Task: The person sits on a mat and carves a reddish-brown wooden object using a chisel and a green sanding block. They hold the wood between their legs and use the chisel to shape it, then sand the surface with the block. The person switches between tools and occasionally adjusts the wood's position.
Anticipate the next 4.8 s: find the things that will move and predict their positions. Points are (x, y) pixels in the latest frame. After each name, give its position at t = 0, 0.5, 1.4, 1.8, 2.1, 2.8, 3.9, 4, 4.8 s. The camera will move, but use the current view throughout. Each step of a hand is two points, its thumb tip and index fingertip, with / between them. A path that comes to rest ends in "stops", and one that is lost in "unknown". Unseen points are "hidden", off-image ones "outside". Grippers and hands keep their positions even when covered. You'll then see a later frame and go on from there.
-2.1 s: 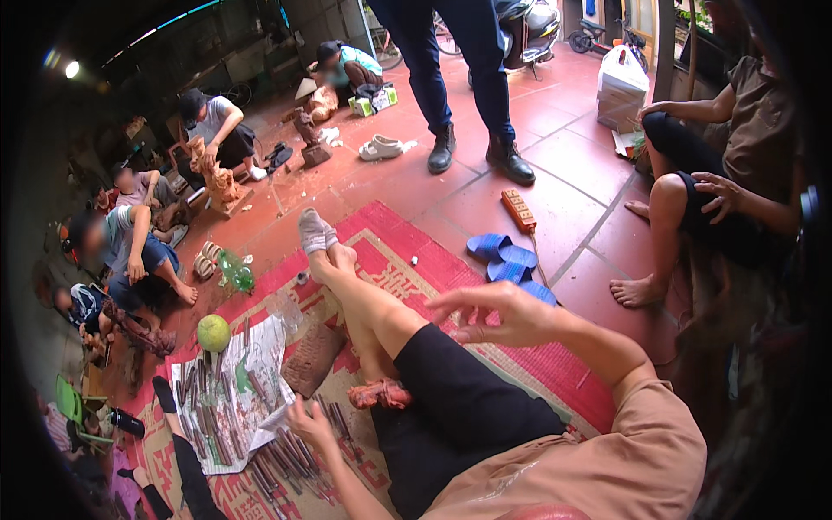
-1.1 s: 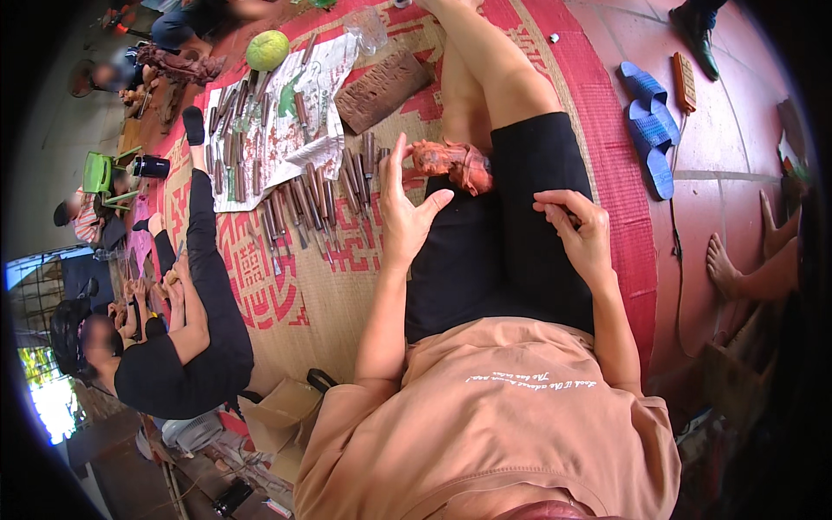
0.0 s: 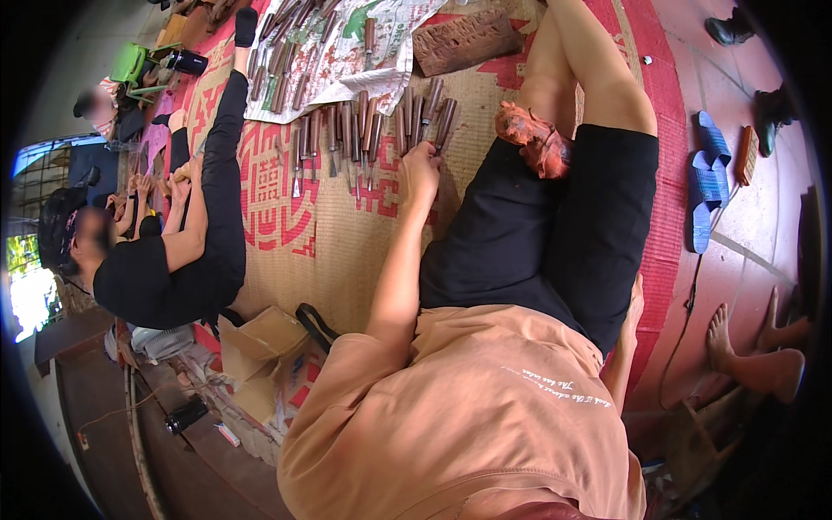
wooden-handled chisel: hidden hidden (394, 119) (399, 92) (387, 96) (519, 131) (642, 190) (636, 177) (611, 166)
long green block: hidden hidden hidden hidden hidden hidden (675, 266) (664, 262) (655, 245)
left hand: (434, 155)/(432, 149) (377, 156)/(373, 150) (413, 126)/(416, 124) (426, 119)/(419, 106) (424, 121)/(408, 97) (537, 146)/(530, 133) (672, 220)/(676, 189) (671, 201)/(670, 171) (658, 176)/(645, 159)
right hand: (624, 285)/(631, 265) (626, 284)/(633, 264) (627, 277)/(634, 261) (622, 276)/(631, 271) (613, 269)/(627, 262) (615, 259)/(624, 255) (642, 280)/(650, 272) (640, 275)/(647, 266) (635, 260)/(648, 242)

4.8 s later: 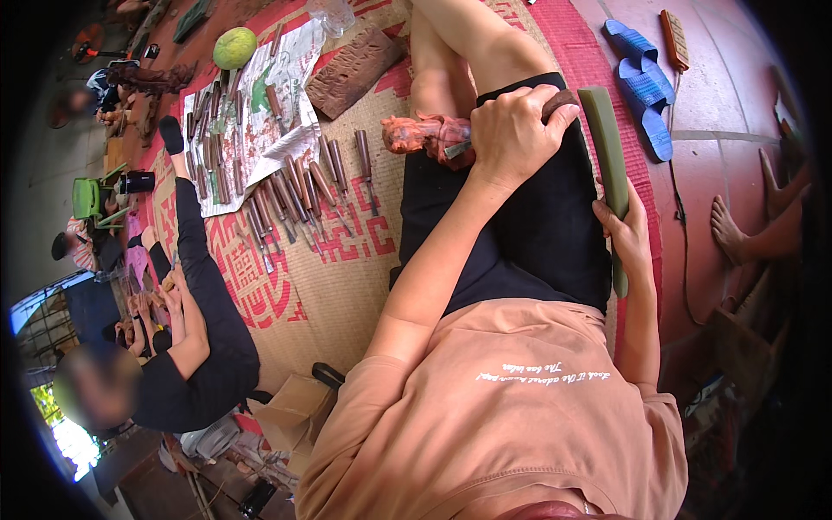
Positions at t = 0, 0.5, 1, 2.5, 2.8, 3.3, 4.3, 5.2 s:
wooden-handled chisel: (520, 123) (520, 122) (521, 125) (523, 134) (530, 135) (526, 136) (509, 139) (529, 144)
long green block: (608, 175) (608, 173) (611, 176) (608, 183) (609, 185) (606, 186) (613, 190) (613, 192)
left hand: (571, 109)/(553, 98) (569, 109)/(553, 100) (572, 114)/(553, 100) (587, 131)/(564, 108) (589, 133)/(565, 111) (579, 132)/(556, 110) (572, 140)/(552, 115) (586, 145)/(563, 124)
right hand: (594, 201)/(600, 177) (596, 200)/(605, 166) (595, 208)/(603, 173) (590, 216)/(598, 184) (590, 216)/(598, 185) (588, 215)/(598, 185) (592, 221)/(601, 192) (593, 213)/(600, 195)

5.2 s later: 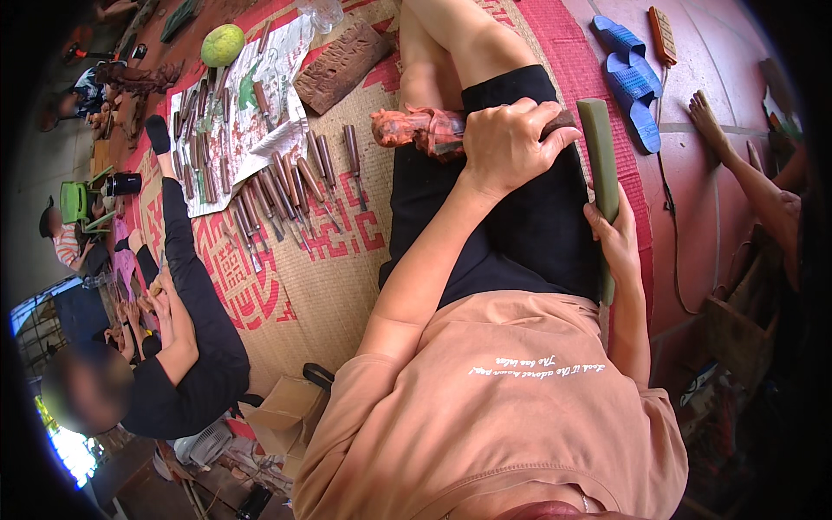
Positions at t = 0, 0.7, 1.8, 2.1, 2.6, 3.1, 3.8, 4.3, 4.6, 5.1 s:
wooden-handled chisel: (520, 134) (519, 134) (523, 143) (522, 154) (523, 155) (521, 154) (527, 174) (521, 175) (520, 171) (518, 165)
long green block: (603, 182) (609, 183) (601, 191) (600, 192) (598, 192) (599, 193) (618, 213) (596, 200) (603, 197) (604, 198)
left hand: (577, 135)/(554, 115) (575, 136)/(551, 117) (586, 164)/(572, 135) (582, 175)/(570, 145) (577, 174)/(563, 145) (577, 174)/(564, 144) (586, 210)/(572, 168) (577, 213)/(555, 177) (579, 208)/(556, 173) (583, 199)/(555, 164)
right hand: (584, 203)/(591, 186) (586, 211)/(594, 179) (580, 213)/(590, 186) (581, 215)/(590, 189) (579, 215)/(590, 188) (581, 217)/(592, 191) (591, 231)/(606, 210) (579, 225)/(592, 202) stops

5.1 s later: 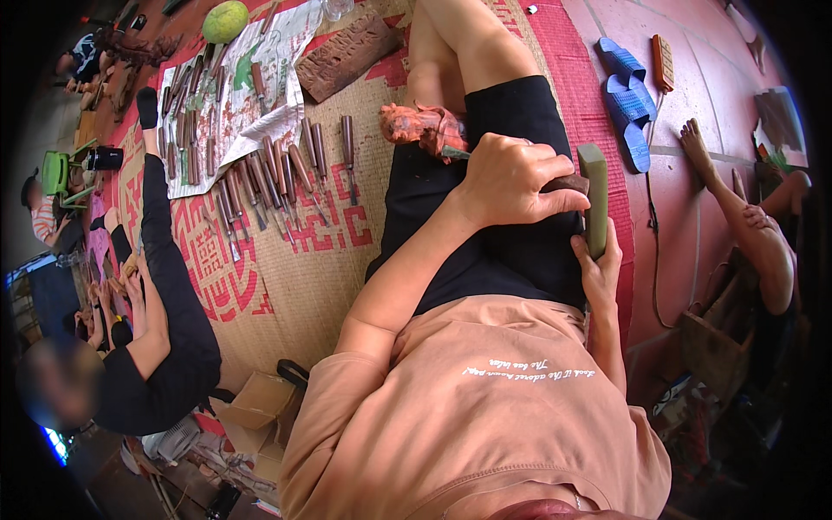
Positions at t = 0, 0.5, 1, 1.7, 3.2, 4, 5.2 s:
wooden-handled chisel: (523, 172) (525, 165) (521, 161) (461, 180) (371, 126) (482, 131) (532, 148)
long green block: (597, 211) (617, 214) (604, 212) (592, 202) (572, 194) (577, 201) (589, 202)
left hand: (583, 210)/(559, 174) (589, 194)/(564, 164) (586, 191)/(560, 163) (502, 190)/(491, 123) (406, 131)/(392, 101) (514, 148)/(490, 108) (579, 177)/(566, 145)
right hand: (573, 235)/(587, 215) (587, 235)/(603, 216) (589, 236)/(604, 215) (573, 231)/(585, 208) stops

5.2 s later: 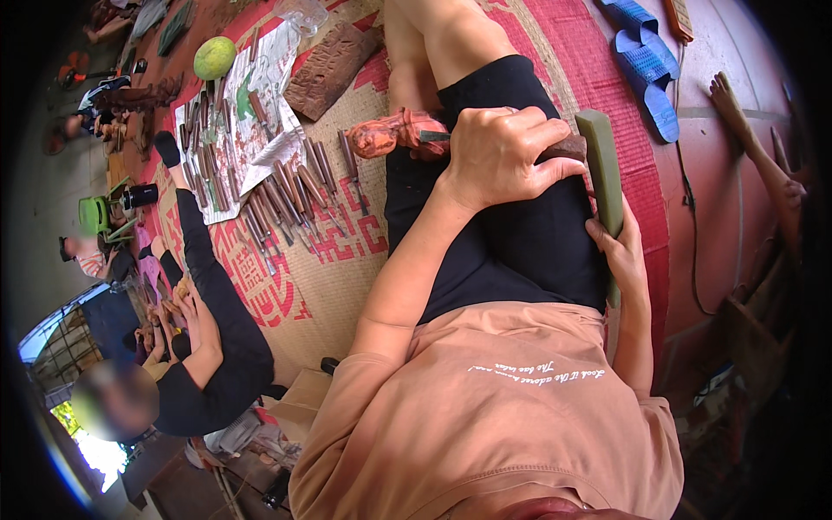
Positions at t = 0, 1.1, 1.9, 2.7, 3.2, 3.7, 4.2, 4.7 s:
wooden-handled chisel: (517, 144) (515, 127) (513, 120) (510, 116) (510, 108) (509, 106) (504, 101) (472, 97)
long green block: (606, 188) (617, 186) (616, 168) (625, 167) (617, 163) (620, 154) (635, 142) (628, 134)
left hand: (577, 171)/(558, 135) (586, 154)/(559, 118) (588, 135)/(555, 104) (590, 126)/(552, 92) (589, 103)/(557, 79) (587, 104)/(553, 78) (583, 93)/(546, 70) (554, 70)/(519, 52)
right hand: (586, 220)/(597, 190) (595, 219)/(607, 190) (596, 204)/(606, 172) (603, 202)/(613, 168) (592, 197)/(601, 163) (594, 191)/(604, 158) (605, 180)/(616, 149) (601, 171)/(609, 133)

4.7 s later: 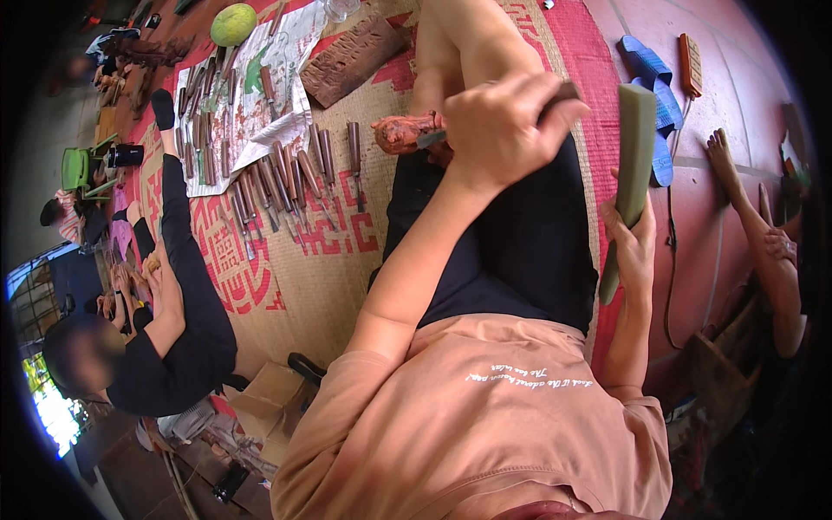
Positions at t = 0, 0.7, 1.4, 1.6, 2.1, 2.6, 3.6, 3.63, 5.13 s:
wooden-handled chisel: (507, 114) (527, 110) (516, 106) (524, 111) (529, 115) (524, 106) (508, 110) (501, 110) (517, 102)
long green block: (632, 173) (624, 164) (620, 156) (616, 167) (615, 173) (633, 158) (625, 158) (631, 156) (629, 140)
left hand: (588, 106)/(558, 83) (604, 107)/(567, 84) (595, 99)/(557, 74) (609, 108)/(573, 79) (605, 111)/(572, 84) (602, 98)/(566, 73) (584, 96)/(548, 78) (576, 92)/(541, 75) (588, 83)/(552, 71)
right hand: (602, 203)/(614, 169) (595, 195)/(609, 164) (599, 188)/(614, 159) (589, 197)/(602, 167) (587, 204)/(602, 171) (602, 190)/(619, 157) (604, 192)/(618, 158) (605, 189)/(620, 156) (601, 174)/(609, 137)

